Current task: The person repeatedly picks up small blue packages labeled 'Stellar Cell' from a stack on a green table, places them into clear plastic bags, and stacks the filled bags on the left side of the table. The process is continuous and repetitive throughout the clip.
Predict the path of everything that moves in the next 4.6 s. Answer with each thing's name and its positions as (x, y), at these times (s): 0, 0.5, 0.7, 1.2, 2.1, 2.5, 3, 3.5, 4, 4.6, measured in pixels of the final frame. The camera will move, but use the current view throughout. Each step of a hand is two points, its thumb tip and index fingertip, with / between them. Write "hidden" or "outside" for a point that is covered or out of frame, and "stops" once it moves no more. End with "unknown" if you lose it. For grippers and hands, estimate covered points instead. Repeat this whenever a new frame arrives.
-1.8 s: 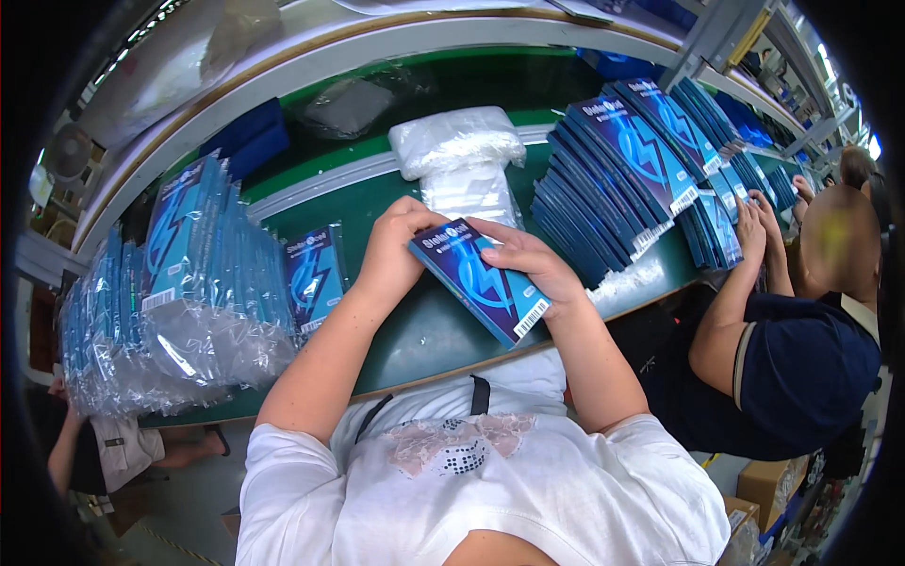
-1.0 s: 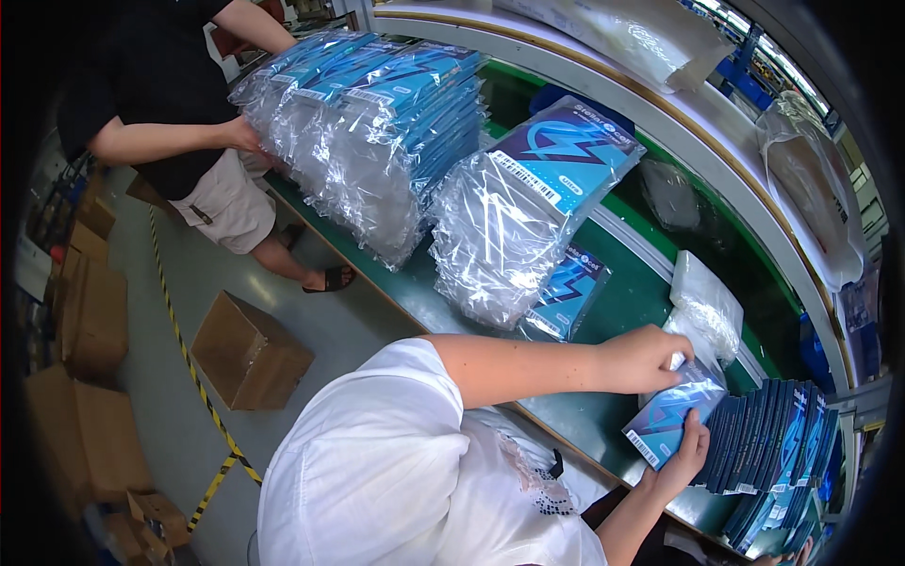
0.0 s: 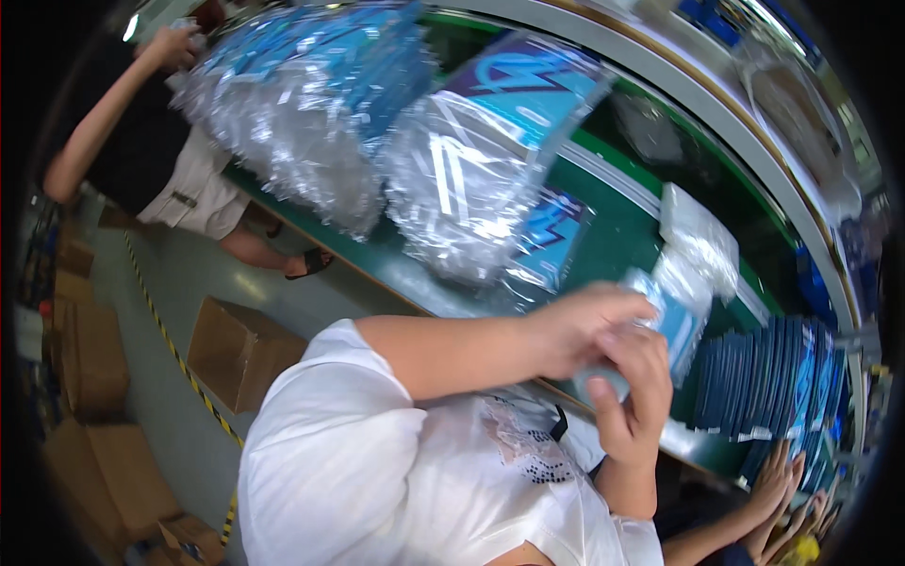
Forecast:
blue Stellar Cell package: (643, 340) (553, 238) (557, 248) stops
blue Stellar Cell package: (803, 376) (803, 376) (803, 376) (803, 376) (803, 376) (803, 376) (803, 376) (803, 376) (803, 376) (809, 408)
clear plastic bag: (643, 340) (546, 259) stops
large pile of bagged blue packages: (304, 106) (304, 106) (304, 106) (339, 112) (329, 103) (314, 100) (284, 113) (323, 93) stops
left hand: (647, 311)/(659, 311) (556, 332)/(576, 272) (429, 316)/(440, 302) (433, 175)/(445, 168) (407, 150)/(423, 141) (391, 144)/(407, 135) (380, 145)/(392, 137) (384, 286)/(387, 269) (617, 351)/(641, 347) (637, 343)/(651, 341)
right hand: (585, 382)/(597, 341) (569, 352)/(573, 313) (592, 325)/(591, 303) (628, 311)/(619, 298) (635, 304)/(628, 292) (635, 299)/(628, 287) (649, 311)/(644, 295) (529, 324)/(564, 277) (810, 388)/(836, 370) (783, 422)/(847, 387)

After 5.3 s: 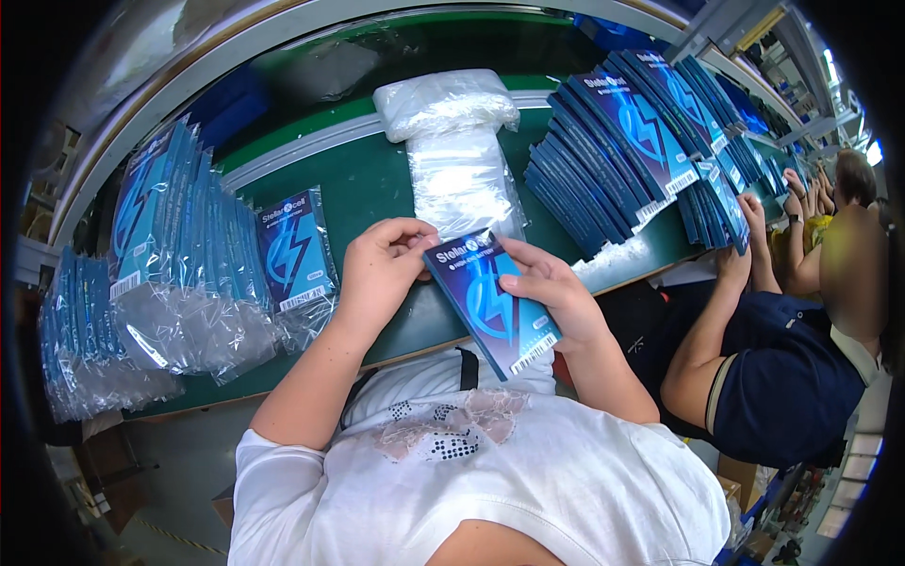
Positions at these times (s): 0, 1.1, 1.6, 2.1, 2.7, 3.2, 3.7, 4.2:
blue Stellar Cell package: (492, 303) (510, 262) (298, 237) (287, 247) stops
blue Stellar Cell package: (639, 134) (639, 134) (639, 134) (615, 134) (489, 319) (497, 293) (443, 281) (492, 296)
clear plastic bag: (464, 195) (499, 277) (303, 254) (293, 265) stops
clear plastic bag: hidden (458, 185) (458, 185) (462, 201) (470, 194) (461, 191) (431, 256) (496, 305)
left hand: (431, 243)/(435, 234) (376, 251)/(428, 242) (331, 262)/(301, 209) (441, 269)/(463, 250) (450, 262)/(456, 248) (433, 251)/(437, 233) (435, 260)/(432, 237) (424, 278)/(473, 283)
right hand: (505, 280)/(483, 247) (511, 287)/(488, 278) (612, 151)/(620, 91) (602, 158)/(626, 100) (504, 292)/(480, 261) (510, 272)/(504, 239) (454, 296)/(464, 286) (516, 291)/(499, 289)

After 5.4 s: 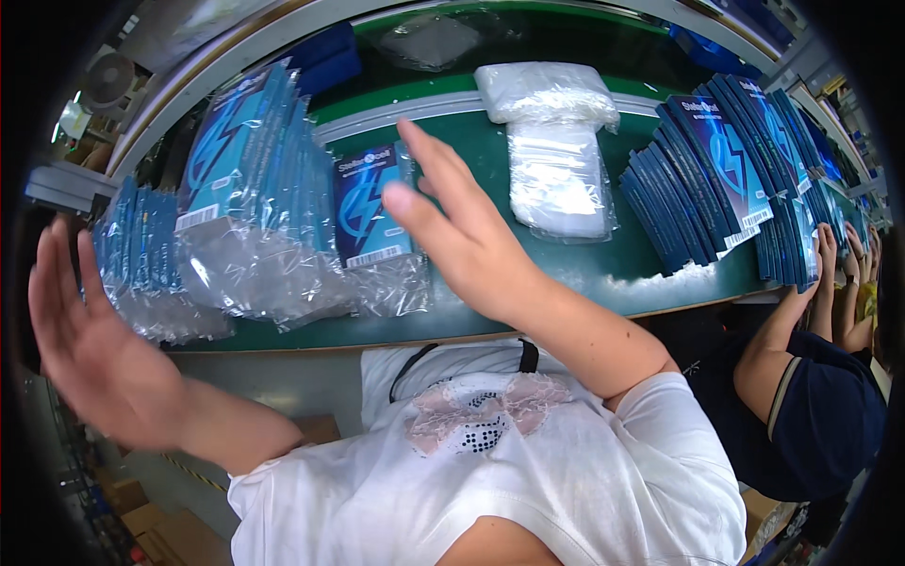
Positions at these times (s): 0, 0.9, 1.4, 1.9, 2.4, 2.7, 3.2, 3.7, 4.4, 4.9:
blue Stellar Cell package: (727, 158) (727, 158) (727, 158) (727, 158) (705, 149) (689, 165) (556, 313) (574, 282) (576, 217) (559, 259)
clear plastic bag: (559, 181) (559, 181) (559, 181) (559, 181) (559, 181) (560, 178) (565, 180) (563, 175) (571, 209) (546, 271)
right hand: (393, 202)/(408, 134) (274, 81)/(326, 91) (272, 153)/(326, 167) (311, 150)/(307, 171) (679, 157)/(717, 117) (693, 207)/(714, 136) (579, 285)/(550, 254) (592, 260)/(582, 241) (577, 272)/(600, 208) (510, 362)/(497, 307)

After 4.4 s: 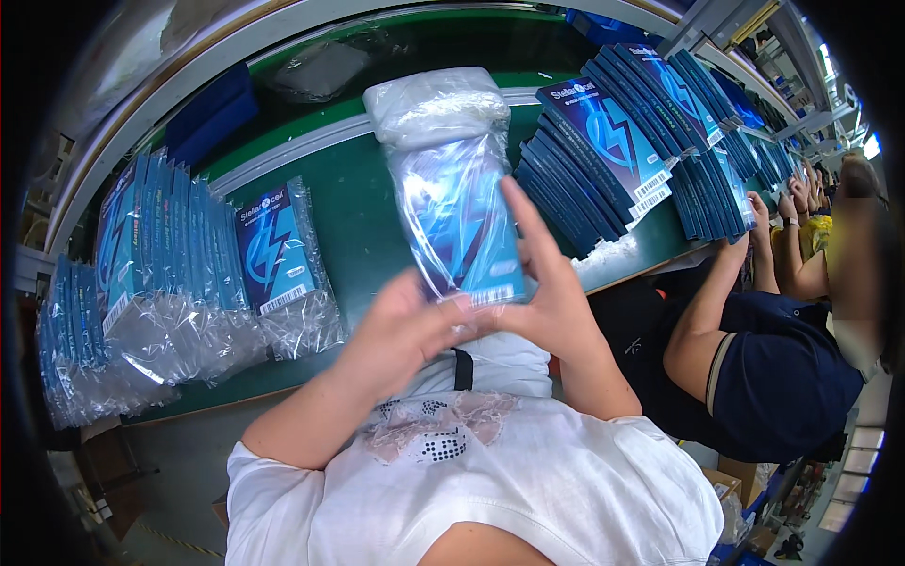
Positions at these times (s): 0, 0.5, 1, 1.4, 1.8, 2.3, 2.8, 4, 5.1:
blue Stellar Cell package: (464, 226) (445, 276) (267, 250) stops
blue Stellar Cell package: (611, 139) (611, 139) (611, 139) (591, 130) (578, 171) (525, 280) (477, 301) (487, 273) (420, 259)
clear plastic bag: (455, 219) (431, 291) (278, 270) stops
clear plastic bag: hidden (448, 188) (448, 188) (453, 189) (457, 187) (452, 187) (465, 181) (444, 183) (396, 223)
left hand: (464, 295)/(476, 268) (393, 289)/(418, 247) (309, 281)/(286, 226) (426, 247)/(442, 229) (433, 236)/(455, 214) (433, 235)/(449, 218) (437, 231)/(447, 208) (442, 220)/(446, 210) (404, 233)/(406, 209)
right hand: (475, 281)/(487, 211) (413, 390)/(378, 342) (518, 292)/(497, 251) (571, 162)/(596, 113) (573, 227)/(614, 149) (534, 247)/(499, 249) (491, 274)/(459, 241) (493, 247)/(467, 219) (445, 302)/(446, 251)

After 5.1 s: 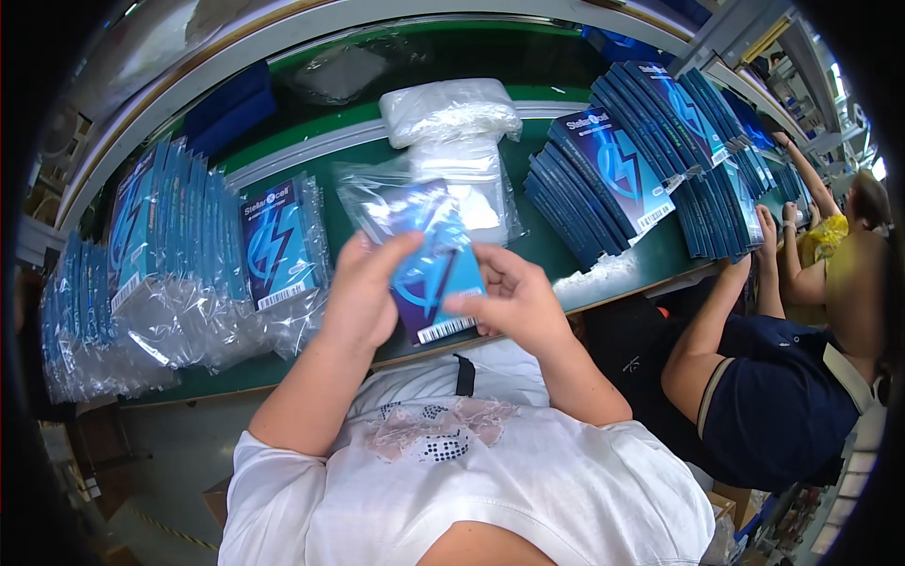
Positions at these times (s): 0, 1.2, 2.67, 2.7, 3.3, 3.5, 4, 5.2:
blue Stellar Cell package: (428, 263) (285, 231) (274, 235) (274, 235) (274, 235) (274, 235) (274, 235) hidden
blue Stellar Cell package: (622, 170) (622, 170) (479, 319) (478, 319) (475, 286) (491, 293) (461, 270) (334, 210)
clear plastic bag: (407, 226) (293, 250) (281, 253) (281, 253) (281, 253) (281, 253) (281, 253) hidden
clear plastic bag: (470, 191) (470, 191) (466, 196) (465, 195) (464, 188) (464, 196) (452, 221) (326, 232)
left hand: (414, 236)/(418, 213) (365, 247)/(343, 194) (430, 241)/(441, 227) (430, 241)/(441, 228) (420, 231)/(427, 219) (422, 241)/(428, 231) (461, 247)/(465, 231) (289, 232)/(272, 163)
right hand: (450, 307)/(454, 257) (628, 156)/(669, 106) (498, 291)/(462, 265) (496, 291)/(459, 265) (490, 259)/(463, 236) (503, 264)/(487, 244) (481, 263)/(477, 276) (434, 338)/(417, 266)

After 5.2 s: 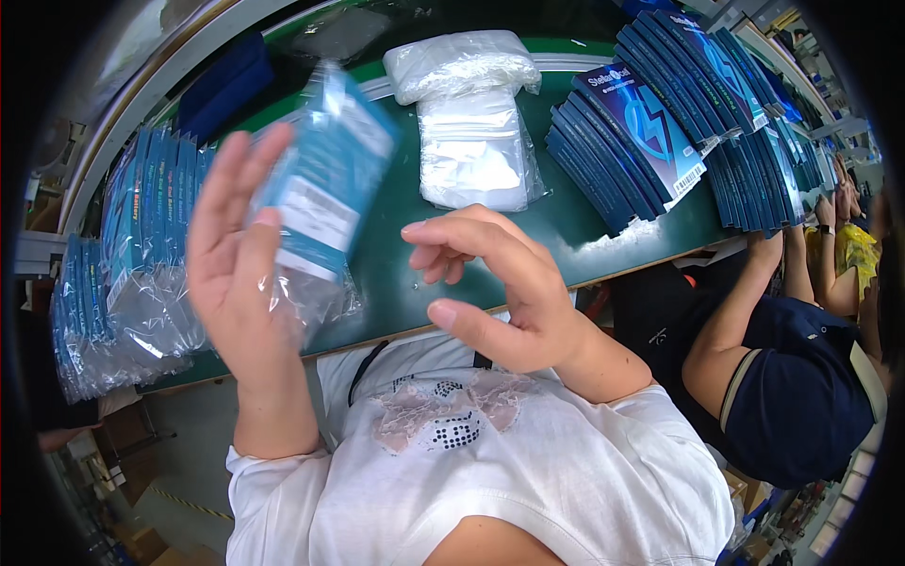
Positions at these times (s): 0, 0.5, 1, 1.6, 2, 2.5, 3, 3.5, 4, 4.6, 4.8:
blue Stellar Cell package: (325, 177) (264, 210) stops
blue Stellar Cell package: (648, 130) (648, 130) (620, 120) (574, 248) (500, 297) (492, 298) (494, 254) (495, 246) (443, 220) (477, 255) (320, 161)
clear plastic bag: (317, 202) (278, 231) (270, 230) (270, 230) (270, 230) (270, 230) (270, 230) (270, 230) (270, 230) (270, 230) hidden
clear plastic bag: (475, 151) (475, 151) (477, 150) (473, 152) (476, 152) (478, 151) (476, 142) (478, 140) (403, 173) (440, 279) (310, 194)
left hand: (271, 208)/(249, 135) (313, 219)/(301, 173) (446, 200)/(467, 184) (446, 205)/(457, 187) (444, 197)/(443, 190) (440, 189)/(447, 176) (431, 192)/(437, 174) (421, 203)/(435, 175) (420, 197)/(423, 174) (368, 245)/(446, 238) (302, 229)/(289, 146)
right hand: (441, 314)/(419, 233) (607, 185)/(605, 136) (609, 153)/(629, 96) (589, 209)/(525, 212) (512, 264)/(476, 225) (509, 265)/(471, 219) (511, 221)/(485, 186) (508, 217)/(503, 193) (461, 257)/(465, 213) (403, 350)/(363, 306) (419, 380)/(367, 274)

